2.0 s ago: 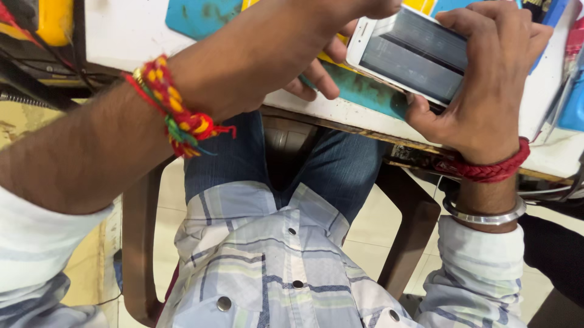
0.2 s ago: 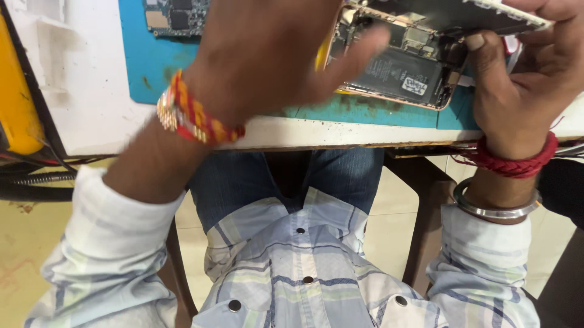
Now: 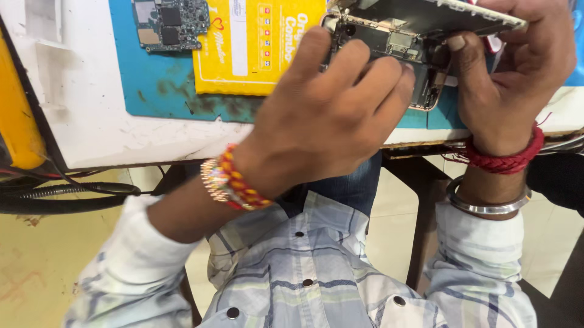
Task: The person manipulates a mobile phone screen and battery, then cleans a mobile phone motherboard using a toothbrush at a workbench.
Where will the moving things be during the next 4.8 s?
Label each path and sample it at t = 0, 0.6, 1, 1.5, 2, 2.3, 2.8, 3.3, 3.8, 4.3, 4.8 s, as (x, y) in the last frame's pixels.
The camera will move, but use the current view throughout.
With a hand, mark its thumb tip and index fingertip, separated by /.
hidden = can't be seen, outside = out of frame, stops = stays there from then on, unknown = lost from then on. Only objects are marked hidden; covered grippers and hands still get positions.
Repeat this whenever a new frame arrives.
white smartphone: (401, 47) (387, 39) (385, 35) (382, 37) (384, 35) (384, 39) (380, 37) (401, 58) (377, 48) (387, 27) (408, 46)
left hand: (376, 110)/(395, 71) (388, 123)/(406, 56) (386, 118)/(405, 51) (385, 120)/(406, 49) (388, 119)/(408, 45) (386, 117)/(403, 47) (385, 113)/(397, 48) (364, 113)/(389, 51) (331, 76)/outside (341, 67)/outside unknown
right hand: (465, 52)/(484, 21) (446, 31)/(474, 10) (441, 26)/(467, 11) (442, 27)/(466, 12) (445, 29)/(463, 19) (442, 32)/(460, 21) (434, 28)/(454, 23) (481, 53)/(461, 27) (406, 102)/(443, 38) (425, 81)/(471, 3) (285, 240)/(279, 231)

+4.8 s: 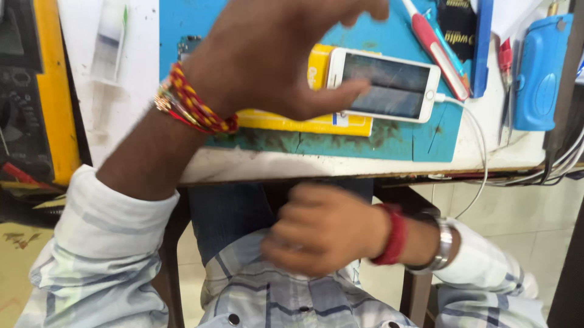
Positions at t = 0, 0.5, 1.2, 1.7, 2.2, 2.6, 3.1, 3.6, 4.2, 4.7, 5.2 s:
white smartphone: (383, 87) (384, 75) (379, 80) (370, 62) (370, 62) (370, 62) (370, 62) (385, 69) (379, 75) (380, 78) (380, 80)
right hand: (285, 246)/(280, 237) (243, 270)/(243, 258) (254, 260)/(255, 249) (261, 253)/(262, 242) (273, 249)/(274, 240) (272, 248)/(273, 240) (273, 249)/(275, 241) (257, 270)/(259, 257) (377, 138)/(401, 92) (403, 138)/(413, 90) (394, 132)/(411, 89)

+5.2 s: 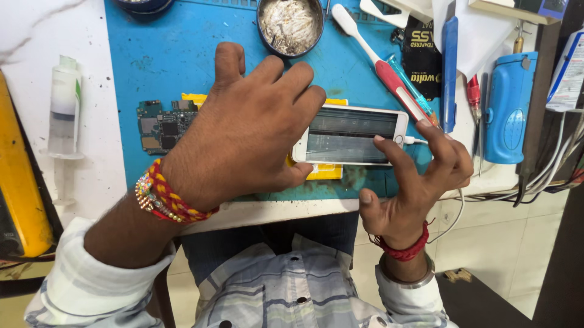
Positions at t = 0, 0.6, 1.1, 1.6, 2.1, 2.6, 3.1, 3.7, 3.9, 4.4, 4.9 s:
white smartphone: (350, 135) (348, 137) (348, 140) (353, 140) (343, 153) (339, 156) (338, 155) (334, 159) (334, 159) (331, 164) (327, 168)
left hand: (301, 166)/(303, 105) (298, 169)/(300, 108) (302, 174)/(301, 113) (301, 175)/(302, 111) (289, 170)/(314, 103) (282, 174)/(311, 110) (283, 173)/(303, 114) (278, 169)/(307, 112) (276, 166)/(309, 112) (280, 170)/(306, 114) (276, 174)/(300, 119)
right hand: (361, 189)/(381, 140) (356, 188)/(376, 144) (280, 290)/(279, 279) (330, 237)/(331, 231) (375, 199)/(401, 179) (364, 193)/(381, 176) (364, 193)/(381, 178) (363, 206)/(396, 181) (361, 207)/(389, 184) (323, 222)/(352, 170) (350, 214)/(382, 189)

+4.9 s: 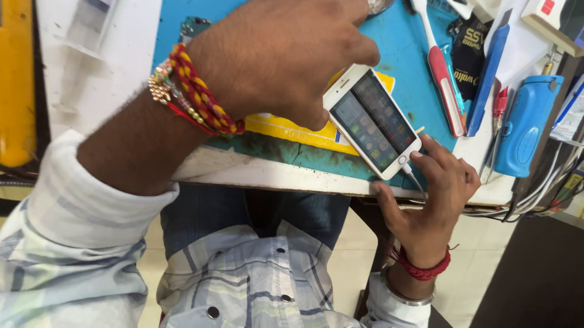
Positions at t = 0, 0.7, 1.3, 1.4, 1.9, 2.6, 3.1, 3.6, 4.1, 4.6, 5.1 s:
right hand: (373, 183)/(416, 157) (374, 183)/(400, 167) (371, 186)/(399, 168) (371, 186)/(399, 169) (331, 191)/(372, 145) (334, 186)/(382, 136) (377, 178)/(425, 151) (343, 195)/(383, 151) (353, 195)/(391, 149) (352, 198)/(389, 152) (367, 177)/(407, 131)

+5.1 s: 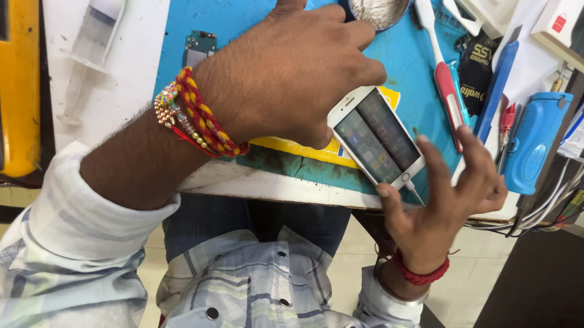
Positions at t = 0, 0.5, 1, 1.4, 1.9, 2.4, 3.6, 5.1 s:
right hand: (367, 192)/(409, 146) (380, 200)/(423, 154) (356, 210)/(397, 158) (388, 210)/(419, 177) (371, 201)/(402, 181) (386, 210)/(420, 185) (397, 220)/(432, 156) (364, 194)/(419, 156)

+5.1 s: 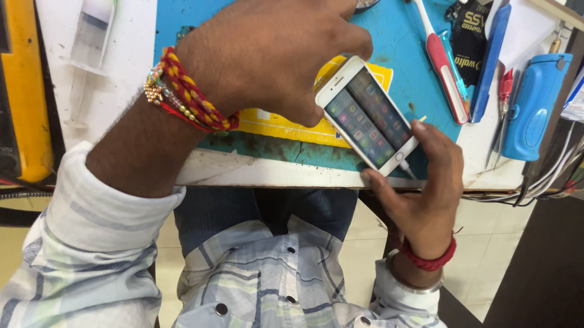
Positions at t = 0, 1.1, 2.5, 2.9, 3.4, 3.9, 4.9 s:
white smartphone: (369, 116) (377, 105) (382, 107) (375, 106) (367, 123) stops
left hand: (314, 114)/(358, 54) (327, 116)/(334, 52) (347, 106)/(349, 42) (322, 112)/(356, 41) (320, 110)/(373, 53) (301, 106)/(362, 48) (314, 113)/(370, 50)
right hand: (365, 171)/(418, 125) (400, 140)/(439, 99) (424, 156)/(442, 106) (378, 167)/(433, 114) (353, 203)/(410, 147) (376, 212)/(418, 149) (383, 208)/(420, 145)

